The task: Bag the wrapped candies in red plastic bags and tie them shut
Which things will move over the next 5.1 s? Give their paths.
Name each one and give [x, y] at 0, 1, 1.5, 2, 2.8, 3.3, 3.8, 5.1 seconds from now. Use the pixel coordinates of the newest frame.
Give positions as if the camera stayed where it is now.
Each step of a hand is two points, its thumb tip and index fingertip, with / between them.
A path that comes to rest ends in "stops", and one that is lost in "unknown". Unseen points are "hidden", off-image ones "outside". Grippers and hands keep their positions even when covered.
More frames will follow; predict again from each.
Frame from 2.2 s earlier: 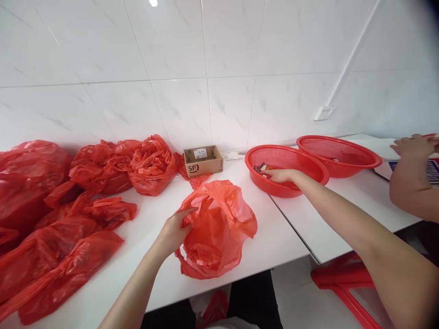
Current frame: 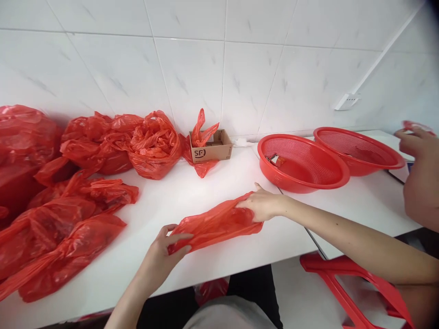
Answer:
red plastic bag: [214, 225] [228, 252] [224, 242] [224, 235] [217, 236] [220, 236] [219, 233] [216, 233]
red plastic colander basket: [303, 163] [309, 186] [307, 190] stops
bunch of small wrapped candies: hidden hidden hidden hidden [286, 184] [286, 184] [288, 173] [225, 235]
left hand: [189, 242]/[190, 238] [189, 246]/[190, 225] [187, 244]/[184, 221] [187, 239]/[183, 218] [194, 248]/[182, 219] [197, 254]/[187, 225] [188, 252]/[179, 225] [188, 253]/[175, 223]
right hand: [254, 219]/[235, 214] [268, 187]/[266, 179] [270, 200]/[260, 184] unknown

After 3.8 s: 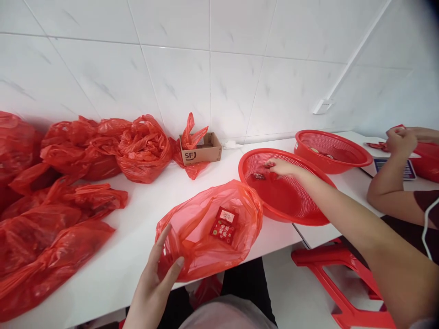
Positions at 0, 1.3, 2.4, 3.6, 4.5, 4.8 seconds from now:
red plastic bag: [209, 230] [205, 230] [197, 229] [181, 217] [169, 251] [158, 242]
red plastic colander basket: [287, 186] [287, 186] [279, 183] [275, 161] stops
bunch of small wrapped candies: [271, 171] [217, 234] [217, 234] hidden hidden hidden
dark red wrapped candy: [258, 176] [255, 173] [205, 241] hidden hidden hidden
left hand: [179, 249]/[169, 225] [178, 250]/[165, 223] [167, 237]/[152, 215] unknown
right hand: [264, 166]/[263, 163] [254, 175]/[252, 169] [265, 233]/[250, 221] [257, 145]/[253, 139] [165, 181]/[162, 170] [185, 207]/[182, 193]

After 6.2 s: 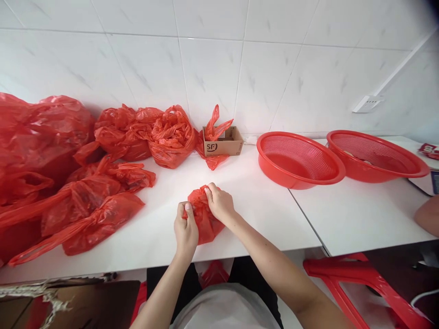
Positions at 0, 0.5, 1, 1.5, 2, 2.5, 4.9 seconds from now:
red plastic bag: [204, 217] [211, 212] [207, 207] [208, 206] [210, 211] [214, 212] hidden
left hand: [189, 205]/[194, 212] [194, 206]/[195, 210] [193, 188]/[193, 192] [194, 192]/[193, 196] [183, 228]/[180, 242] [185, 215]/[188, 220] [113, 165]/[121, 157]
right hand: [206, 189]/[206, 194] [228, 185]/[226, 190] [219, 180]/[218, 184] [223, 179]/[223, 183] [230, 177]/[227, 182] [232, 176]/[231, 183] [217, 108]/[212, 114]

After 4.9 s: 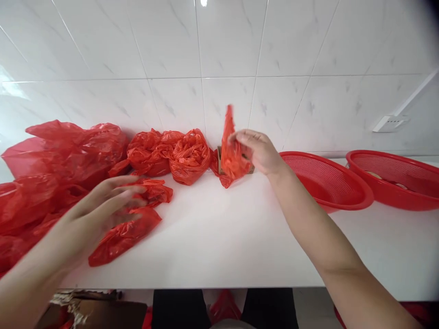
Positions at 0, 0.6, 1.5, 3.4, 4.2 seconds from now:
red plastic bag: [233, 154] [242, 221] [229, 234] [230, 234] [232, 236]
red plastic colander basket: [396, 180] [396, 180] [396, 180] [412, 178] [347, 134]
red and white candy packet: hidden hidden hidden [376, 174] [327, 131]
left hand: [151, 183]/[153, 175] [202, 199]/[207, 202] [197, 219]/[196, 210] [204, 247]/[204, 236] [203, 248]/[204, 237]
right hand: [237, 136]/[232, 140] [289, 198]/[291, 199] [259, 243]/[250, 236] [386, 192]/[406, 184] [375, 169]/[378, 163]

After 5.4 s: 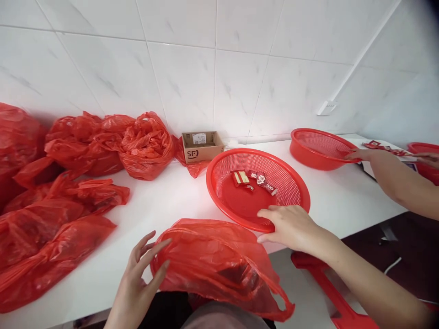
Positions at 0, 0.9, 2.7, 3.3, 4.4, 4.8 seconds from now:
red plastic bag: [218, 265] [223, 271] [215, 235] stops
red plastic colander basket: [258, 188] [276, 180] stops
red and white candy packet: [241, 178] hidden [222, 225] stops
bunch of dark red wrapped candies: [258, 177] [280, 182] [274, 176] [208, 216] [198, 234] [198, 234]
dark red wrapped candy bar: [270, 188] [276, 203] [276, 203] [276, 203] [276, 203] [268, 186]
left hand: [165, 262]/[168, 241] [152, 265]/[158, 246] [168, 262]/[159, 234] [177, 254]/[177, 230] [175, 258]/[171, 230] [176, 257]/[172, 229]

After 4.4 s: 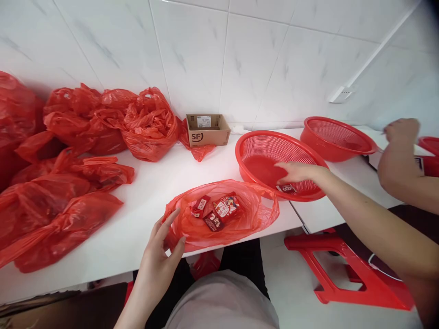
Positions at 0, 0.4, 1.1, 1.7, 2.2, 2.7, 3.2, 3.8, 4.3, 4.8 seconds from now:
red plastic bag: [219, 214] [220, 215] [217, 216] [218, 216] [218, 216] [214, 208] [201, 205] [183, 194] [193, 201] [197, 212]
red plastic colander basket: [283, 164] [283, 164] [286, 165] [289, 148] [298, 145] stops
dark red wrapped candy bar: [286, 187] [278, 169] [207, 217] [207, 217] [207, 217] hidden hidden hidden hidden hidden
left hand: [183, 233]/[179, 208] [184, 232]/[179, 208] [175, 236]/[168, 210] [179, 233]/[164, 210] [168, 233]/[167, 230] [103, 120]/[115, 120] [225, 167]/[209, 173] [184, 140]/[177, 162] [195, 170]/[198, 168] [188, 173]/[199, 173]
right hand: [278, 183]/[273, 169] [272, 177]/[269, 174] [277, 196]/[270, 187] [270, 166]/[268, 159] [267, 212]/[269, 195] [284, 129]/[284, 119] [173, 125]/[159, 109] [204, 157]/[203, 151] [200, 158]/[199, 162] [203, 172]/[196, 177]

